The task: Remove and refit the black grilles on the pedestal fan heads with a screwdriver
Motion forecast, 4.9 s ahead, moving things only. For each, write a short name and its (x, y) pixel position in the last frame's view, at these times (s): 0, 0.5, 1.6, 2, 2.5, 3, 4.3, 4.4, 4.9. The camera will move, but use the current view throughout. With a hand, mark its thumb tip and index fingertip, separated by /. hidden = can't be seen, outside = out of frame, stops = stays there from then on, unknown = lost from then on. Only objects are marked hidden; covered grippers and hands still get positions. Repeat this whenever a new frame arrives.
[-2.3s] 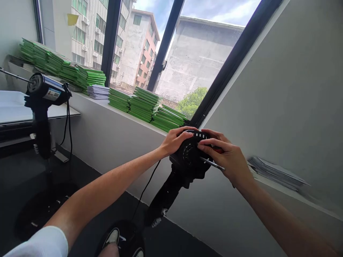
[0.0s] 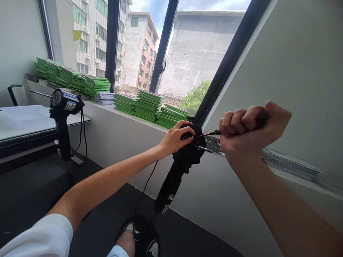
red-handled screwdriver: (230, 129) (222, 133) (225, 136) (222, 138) (225, 135) (221, 134) stops
left hand: (191, 137)/(194, 137) (190, 137)/(193, 135) (185, 137)/(190, 133) (184, 136)/(189, 134) (185, 137)/(190, 130) (184, 136)/(190, 132) (182, 135)/(189, 134) stops
right hand: (260, 104)/(252, 129) (248, 112)/(238, 130) (221, 140)/(226, 131) (223, 134)/(229, 138) (221, 136)/(227, 133) (223, 129)/(233, 133) (220, 132)/(231, 135) (219, 138)/(226, 130) (217, 133)/(230, 136)

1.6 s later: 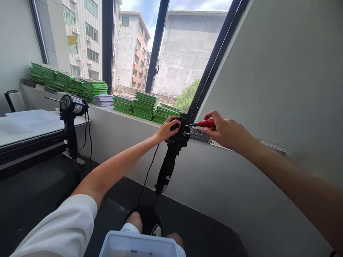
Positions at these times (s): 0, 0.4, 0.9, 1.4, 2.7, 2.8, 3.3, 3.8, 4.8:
right hand: (201, 127)/(206, 121) (202, 122)/(207, 125) (201, 124)/(205, 122) (202, 119)/(210, 122) (200, 121)/(208, 123) (199, 125)/(205, 120) (198, 122)/(208, 124) (200, 122)/(205, 123) (201, 124)/(209, 125)

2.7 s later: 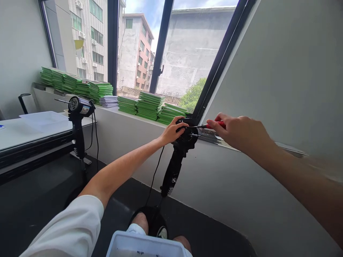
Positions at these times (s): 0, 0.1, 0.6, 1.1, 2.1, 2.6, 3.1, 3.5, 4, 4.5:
left hand: (183, 128)/(188, 127) (183, 128)/(189, 127) (182, 130)/(187, 127) (189, 124)/(190, 120) stops
right hand: (210, 122)/(219, 124) (209, 126)/(215, 121) (208, 123)/(218, 125) (210, 123)/(214, 124) (210, 125)/(220, 126) (210, 128)/(217, 125) (212, 127)/(217, 126) (214, 127)/(219, 128) (210, 131)/(216, 124) (211, 126)/(222, 127)

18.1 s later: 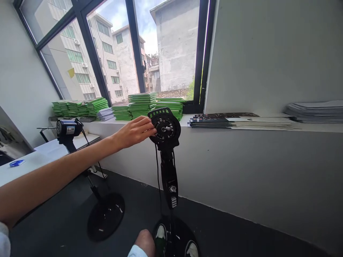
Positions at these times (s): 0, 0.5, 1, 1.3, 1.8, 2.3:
red-handled screwdriver: hidden hidden hidden hidden (184, 151) (168, 118)
small silver screw: hidden hidden (159, 218) (163, 208) (162, 144) (156, 122)
left hand: (154, 132)/(155, 132) (154, 244)/(152, 243) (155, 218)/(161, 221) (158, 201)/(165, 207) (137, 129)/(139, 123) (153, 119)/(153, 109)

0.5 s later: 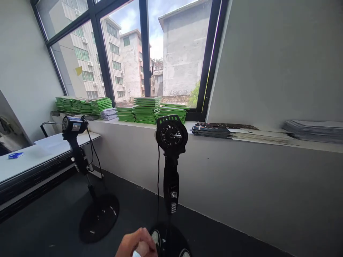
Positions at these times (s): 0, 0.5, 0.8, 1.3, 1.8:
red-handled screwdriver: hidden hidden hidden (199, 161) (179, 127)
small silver screw: hidden (167, 222) (170, 212) (176, 151) (166, 129)
left hand: (158, 246)/(154, 245) (164, 220)/(167, 224) (167, 205)/(171, 211) (149, 134)/(150, 128) (162, 125)/(163, 115)

